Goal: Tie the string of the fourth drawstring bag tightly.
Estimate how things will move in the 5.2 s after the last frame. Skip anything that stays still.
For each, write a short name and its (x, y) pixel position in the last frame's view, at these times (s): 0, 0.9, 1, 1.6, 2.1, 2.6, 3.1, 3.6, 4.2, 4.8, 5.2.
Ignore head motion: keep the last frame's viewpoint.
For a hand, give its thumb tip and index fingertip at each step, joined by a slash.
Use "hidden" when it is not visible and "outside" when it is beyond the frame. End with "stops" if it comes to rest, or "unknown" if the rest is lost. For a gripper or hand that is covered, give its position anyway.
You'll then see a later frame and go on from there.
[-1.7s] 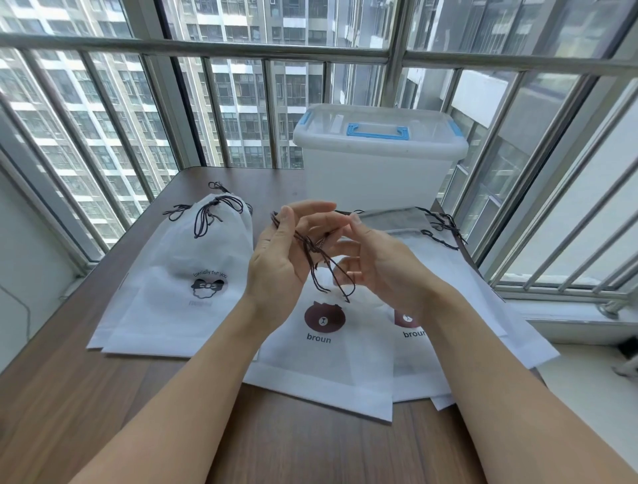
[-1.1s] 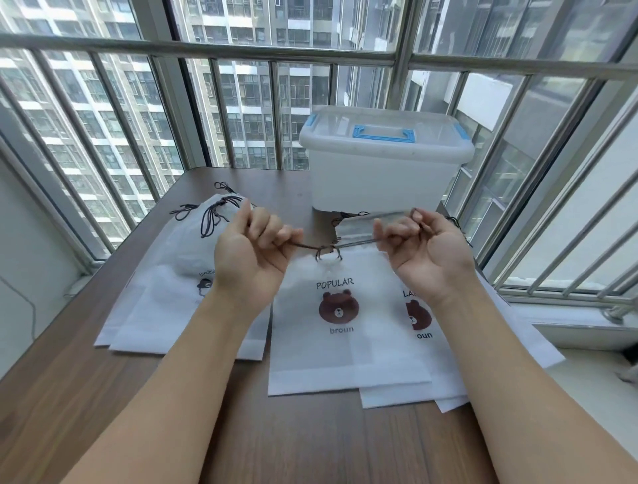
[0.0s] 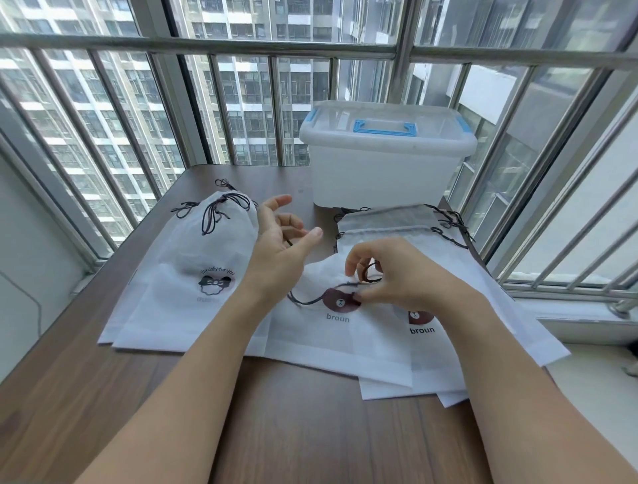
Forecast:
white drawstring bag with brown bear print: (337, 314) (369, 353) (369, 353) (365, 355) (354, 353) (363, 362) (360, 356) (350, 360) (349, 361) (346, 360) (352, 362)
left hand: (318, 229)/(294, 200) (346, 273)/(347, 272) (346, 278)/(346, 275) (343, 250)/(340, 267) (337, 236)/(348, 251) (348, 245)/(356, 265) (347, 244)/(363, 253) (349, 249)/(364, 258) (351, 250)/(365, 258) (346, 248)/(359, 246) (350, 257)/(356, 249)
right hand: (354, 299)/(349, 277) (361, 283)/(381, 276) (360, 274)/(375, 279) (355, 255)/(380, 272) (364, 232)/(391, 260) (348, 254)/(343, 243) (360, 229)/(360, 237) (364, 230)/(363, 241) (374, 208)/(376, 234) (374, 214)/(370, 226) (370, 215)/(364, 230)

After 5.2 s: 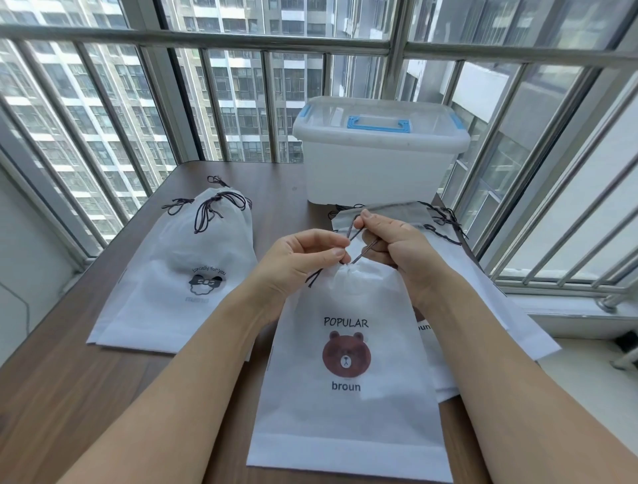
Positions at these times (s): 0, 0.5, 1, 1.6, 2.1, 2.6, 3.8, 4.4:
white drawstring bag with brown bear print: (346, 359) (356, 352) (337, 369) (343, 348) (346, 351) (341, 344) (339, 336) (317, 337)
left hand: (344, 253)/(349, 246) (341, 251)/(353, 245) (340, 251)/(351, 273) (301, 229)/(331, 243) (310, 221)/(339, 246) (326, 239)/(333, 241) (331, 241)/(331, 238) (329, 246)/(329, 235)
right hand: (364, 212)/(357, 227) (369, 201)/(366, 222) (338, 240)/(330, 239) (337, 251)/(336, 249) (336, 246)/(338, 254) (346, 255)/(335, 248) (332, 256)/(335, 252) (329, 254)/(331, 239)

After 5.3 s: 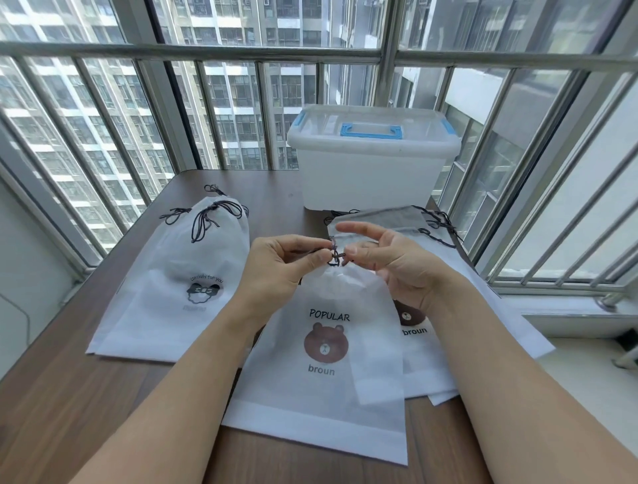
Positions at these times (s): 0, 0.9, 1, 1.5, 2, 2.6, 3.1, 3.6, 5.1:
white drawstring bag with brown bear print: (325, 349) (334, 359) (336, 358) (339, 355) (343, 351) (342, 348) (342, 349) (346, 345) (332, 360)
left hand: (331, 255)/(330, 243) (327, 258)/(332, 258) (327, 258)/(331, 257) (328, 259)/(332, 257) (332, 256)/(333, 254) (323, 254)/(329, 250) (326, 258)/(331, 251) (330, 264)/(336, 257) (333, 258)/(335, 248)
right hand: (347, 253)/(335, 231) (351, 246)/(351, 249) (348, 245)/(348, 248) (349, 255)/(345, 250) (338, 261)/(330, 259) (326, 263)/(333, 244) (326, 266)/(335, 265) (333, 272)/(332, 273) (333, 270)/(331, 252)

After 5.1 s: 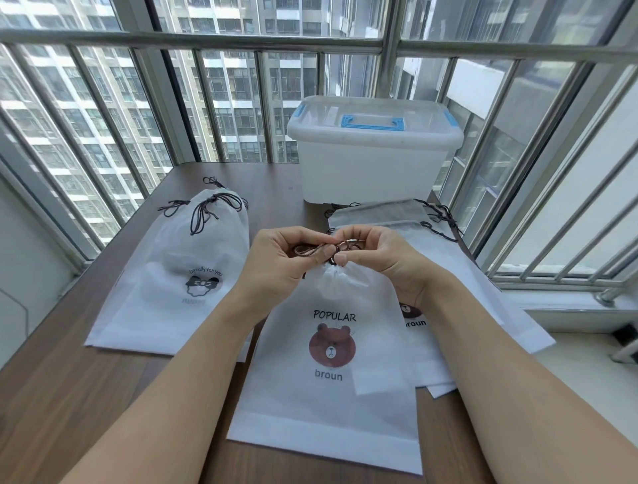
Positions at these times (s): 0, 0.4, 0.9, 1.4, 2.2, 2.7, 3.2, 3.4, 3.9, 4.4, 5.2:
white drawstring bag with brown bear print: (332, 352) (342, 346) (352, 339) (348, 343) (343, 347) (331, 353) (345, 345) (341, 343) (345, 340) (343, 339) (342, 335)
left hand: (334, 251)/(336, 240) (330, 253)/(332, 242) (327, 244)/(329, 241) (329, 242)/(328, 236) (332, 245)/(334, 236) (333, 252)/(333, 240) (320, 249)/(321, 246) (322, 241)/(325, 249) (331, 259)/(331, 251) (327, 260)/(331, 258) (323, 242)/(337, 249)
right hand: (333, 262)/(331, 244) (350, 261)/(340, 246) (356, 228)/(350, 246) (352, 231)/(334, 226) (342, 232)/(344, 246) (327, 257)/(339, 268) (326, 240)/(323, 254) (326, 239)/(322, 253) (324, 242)/(327, 259) (324, 251)/(330, 263) (324, 230)/(322, 250)

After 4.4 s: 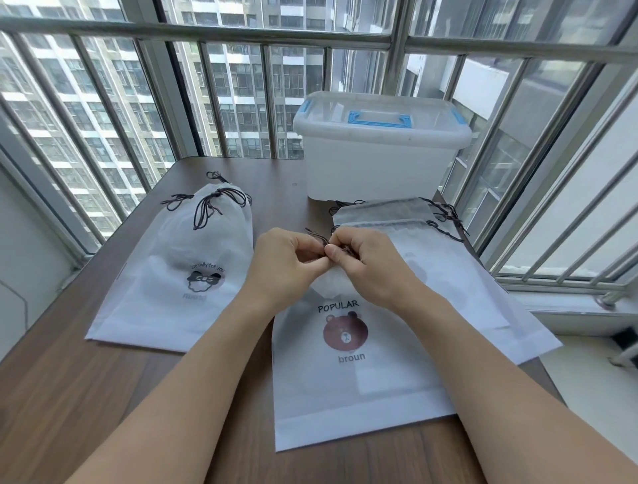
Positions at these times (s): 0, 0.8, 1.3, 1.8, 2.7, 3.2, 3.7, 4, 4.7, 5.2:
white drawstring bag with brown bear print: (347, 337) (347, 334) (340, 340) (324, 346) (323, 343) (339, 334) (347, 336) (338, 340) (343, 349) (354, 329)
left hand: (331, 257)/(336, 255) (328, 239)/(342, 247) (324, 242)/(325, 244) (319, 238)/(327, 230) (333, 249)/(343, 233) (327, 242)/(332, 248) (330, 245)/(332, 254) (331, 252)/(332, 252) (341, 259)/(340, 253) (307, 223)/(308, 233)
right hand: (329, 248)/(335, 261) (329, 227)/(327, 247) (335, 235)/(339, 253) (335, 236)/(335, 255) (334, 240)/(331, 257) (330, 238)/(338, 252) (339, 236)/(334, 250) (336, 236)/(333, 256) (344, 247)/(333, 264) (361, 225)/(348, 231)

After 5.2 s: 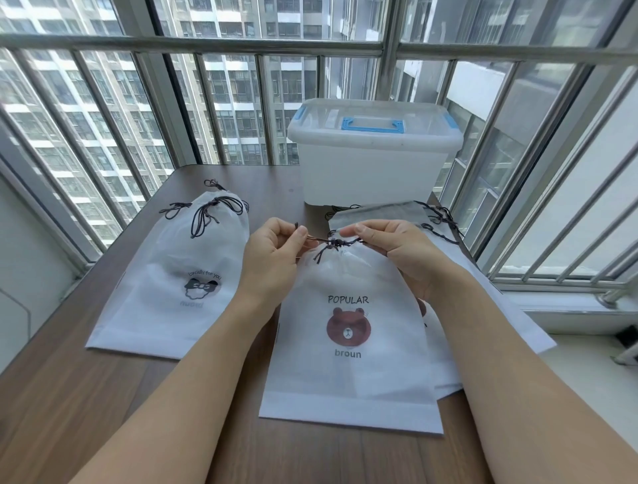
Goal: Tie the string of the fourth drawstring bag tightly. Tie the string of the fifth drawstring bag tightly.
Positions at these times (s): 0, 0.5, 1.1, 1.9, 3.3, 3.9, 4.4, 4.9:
white drawstring bag with brown bear print: (349, 332) (354, 344) (357, 336) (188, 311) (181, 288) stops
white drawstring bag with brown bear print: (424, 308) (424, 308) (424, 308) (400, 302) (314, 319) (328, 314) (326, 311) (318, 331)
left hand: (302, 229)/(303, 239) (329, 246)/(322, 221) (311, 233)/(314, 235) (219, 233)/(215, 196) (273, 220)/(274, 228) (205, 208)/(227, 218) (171, 198)/(188, 234) (272, 186)/(285, 218)
right hand: (356, 229)/(342, 236) (335, 247)/(340, 259) (353, 225)/(348, 248) (363, 234)/(356, 208) (372, 221)/(389, 246) (412, 203)/(429, 226) (415, 191)/(426, 214) (337, 270)/(350, 270)

